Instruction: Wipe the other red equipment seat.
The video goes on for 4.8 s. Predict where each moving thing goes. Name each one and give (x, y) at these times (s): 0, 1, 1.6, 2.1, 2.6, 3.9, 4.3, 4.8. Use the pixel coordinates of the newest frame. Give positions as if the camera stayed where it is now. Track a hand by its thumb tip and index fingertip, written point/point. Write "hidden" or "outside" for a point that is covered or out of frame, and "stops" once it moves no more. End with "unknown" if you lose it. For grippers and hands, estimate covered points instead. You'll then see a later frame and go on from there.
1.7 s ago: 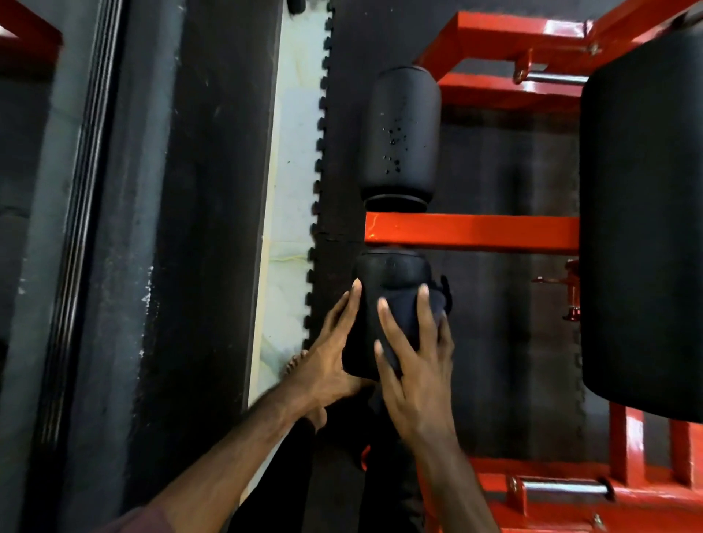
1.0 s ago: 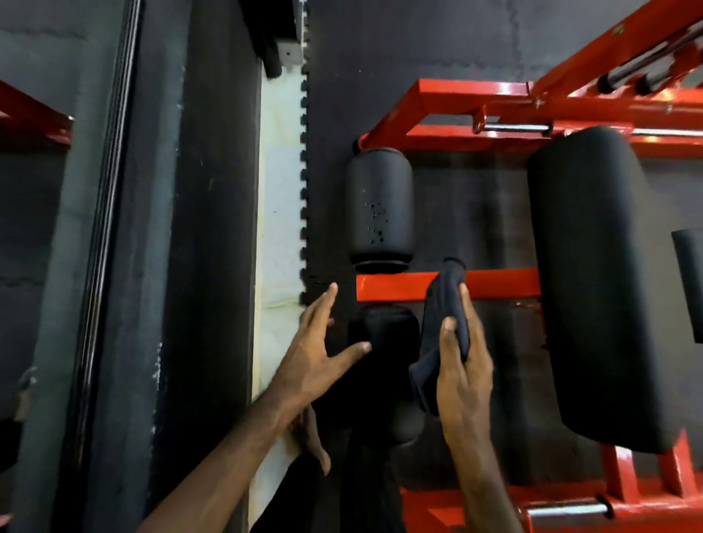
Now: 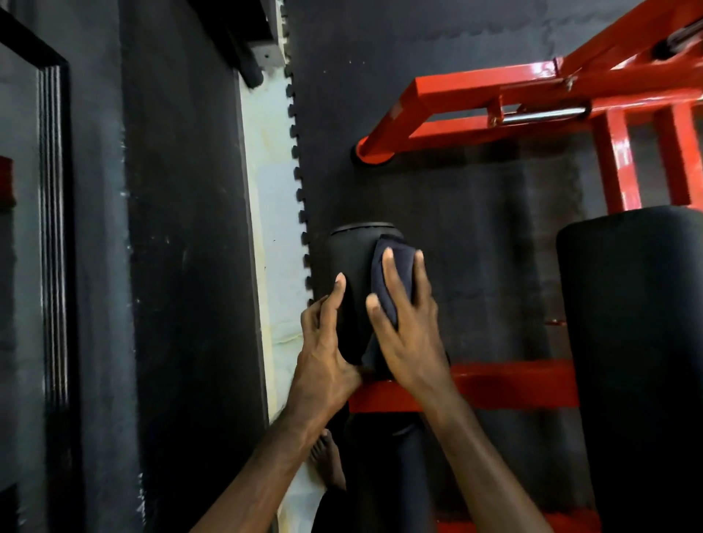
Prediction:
dark blue cleaning cloth: (392, 288) (395, 274) (391, 254) (393, 269) (392, 260) (390, 295) (394, 274) (385, 273)
left hand: (387, 360)/(339, 279) (395, 365)/(347, 279) (377, 376)/(333, 279) (397, 371)/(333, 275) (369, 377)/(333, 279) (369, 353)/(338, 275) (382, 365)/(326, 289) (388, 360)/(345, 294)
right hand: (371, 298)/(389, 252) (363, 274)/(378, 231) (357, 256)/(369, 209) (370, 269)/(382, 226) (367, 267)/(374, 224) (365, 318)/(368, 274) (364, 295)/(371, 252) (354, 294)/(357, 252)

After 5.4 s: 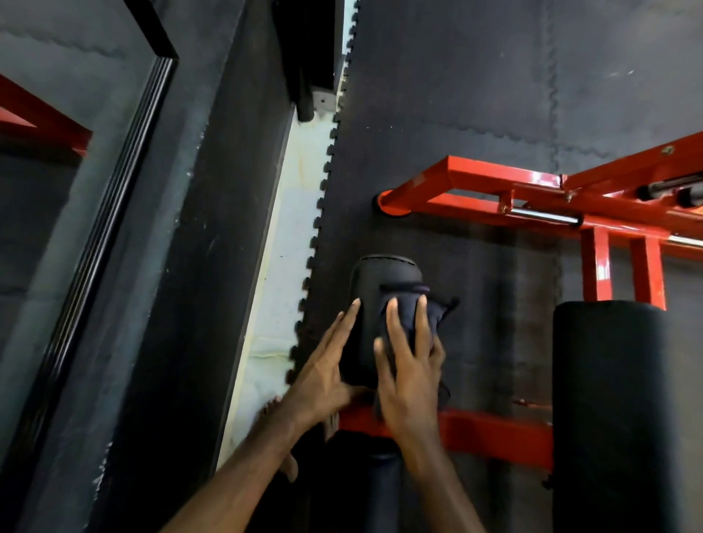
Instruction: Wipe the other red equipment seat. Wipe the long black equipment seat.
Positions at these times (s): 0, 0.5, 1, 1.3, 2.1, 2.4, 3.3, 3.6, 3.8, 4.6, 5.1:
dark blue cleaning cloth: (411, 323) (415, 310) (413, 318) (415, 291) (418, 354) (612, 505) outside outside outside outside outside
left hand: (380, 386)/(355, 304) (381, 364)/(385, 302) (384, 382)/(355, 304) (397, 387)/(367, 302) (372, 385)/(387, 309) (528, 432)/(515, 350) outside outside outside outside outside
right hand: (380, 342)/(392, 305) (386, 327)/(401, 290) (382, 334)/(397, 297) (388, 293)/(398, 262) (419, 352)/(425, 322) (692, 472)/(662, 411) outside outside outside outside outside

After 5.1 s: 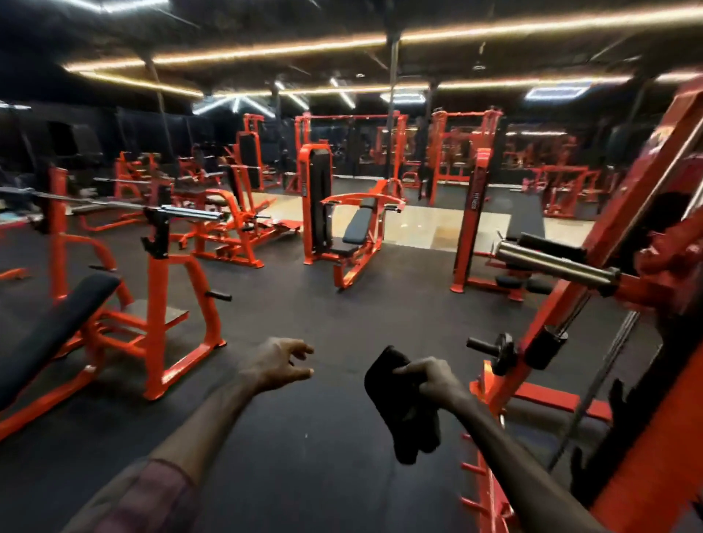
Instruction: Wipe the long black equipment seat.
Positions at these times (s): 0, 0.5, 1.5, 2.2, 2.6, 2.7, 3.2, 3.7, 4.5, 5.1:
dark blue cleaning cloth: (400, 404) (402, 318) (465, 259) (542, 248) (585, 257) (590, 263) (624, 293) (648, 331) outside outside
left hand: (312, 372)/(314, 351) (351, 288)/(355, 279) (444, 233)/(451, 230) (527, 232)/(536, 231) (580, 245)/(595, 245) (584, 250)/(599, 251) (638, 279)/(658, 288) (671, 318)/(691, 338) outside outside
right hand: (432, 391)/(399, 376) (412, 303)/(410, 283) (474, 253)/(473, 250) (551, 243)/(552, 242) (590, 253)/(599, 256) (594, 260)/(604, 263) (630, 291)/(643, 293) (654, 328)/(669, 337) (687, 429)/outside outside

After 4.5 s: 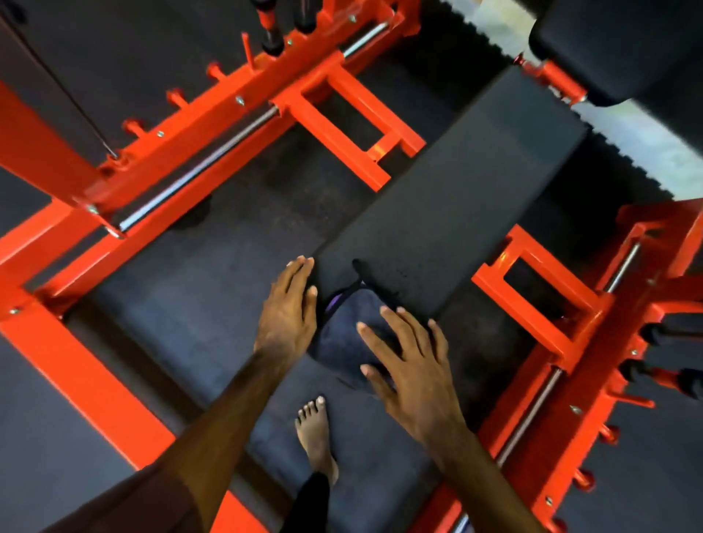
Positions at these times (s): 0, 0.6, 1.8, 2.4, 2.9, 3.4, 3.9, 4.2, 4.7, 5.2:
dark blue cleaning cloth: (357, 332) (384, 299) (370, 273) (321, 283) (358, 275) (403, 304) (403, 284) (390, 236) (381, 210) (394, 209)
left hand: (311, 289)/(307, 262) (312, 280)/(305, 260) (287, 289)/(289, 272) (264, 298)/(268, 284) (290, 273)/(297, 264) (329, 258)/(317, 239) stops
right hand: (366, 363)/(367, 324) (356, 307)/(369, 269) (336, 278)/(350, 239) (286, 292)/(290, 251) (327, 298)/(334, 258) (371, 322)/(380, 284) (375, 305)/(381, 266) (359, 240)/(374, 207) (353, 222)/(354, 193) (369, 222)/(367, 191)

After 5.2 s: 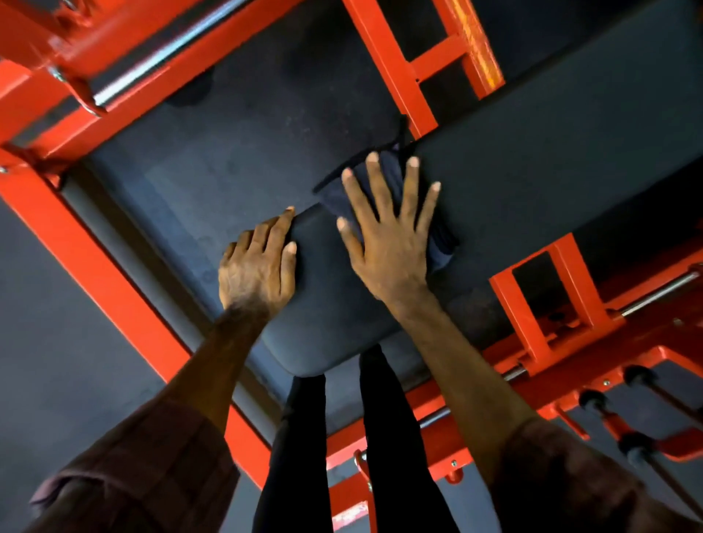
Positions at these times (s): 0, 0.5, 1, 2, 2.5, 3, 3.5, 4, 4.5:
dark blue cleaning cloth: (382, 207) (374, 207) (388, 259) (453, 271) (495, 248) (502, 205) (496, 179) (494, 154) (522, 160)
left hand: (288, 241)/(281, 210) (286, 242)/(280, 209) (287, 241)/(281, 210) (378, 191)/(366, 164) (383, 180)/(377, 155) (382, 178)/(381, 150) (387, 178)/(384, 151) (388, 180)/(388, 145) (415, 168)/(416, 132)
right hand: (345, 217)/(355, 172) (344, 235)/(345, 190) (358, 290)/(354, 248) (429, 295)/(446, 256) (468, 256)/(498, 221) (472, 209)/(507, 173) (463, 173)/(497, 133) (470, 153)/(500, 113) (497, 156)/(531, 118)

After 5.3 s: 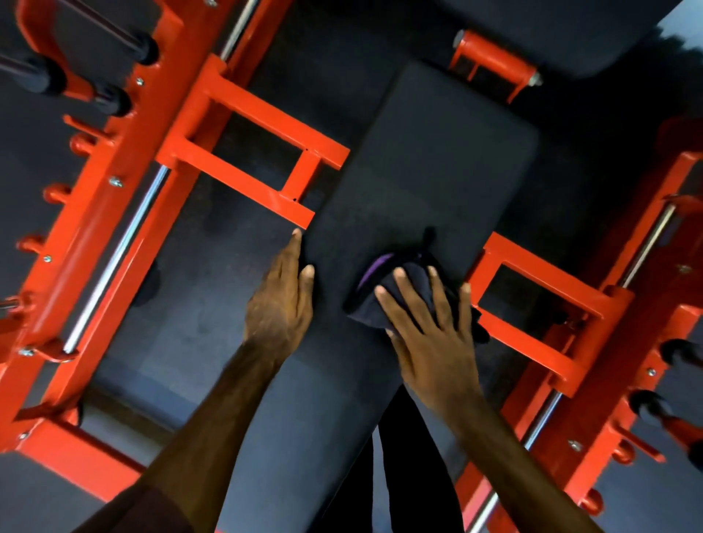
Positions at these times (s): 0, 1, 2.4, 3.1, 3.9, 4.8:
dark blue cleaning cloth: (406, 295) (426, 256) (384, 194) (390, 166) (450, 148) (513, 125)
left hand: (304, 270)/(291, 236) (305, 269)/(292, 232) (313, 252)/(303, 221) (325, 228)/(316, 195) (344, 197)/(333, 165) (356, 178)/(344, 148)
right hand: (397, 317)/(395, 277) (405, 273)/(413, 233) (365, 203)/(364, 160) (366, 199)/(359, 155) (418, 165)/(430, 121) (468, 127)/(490, 90)

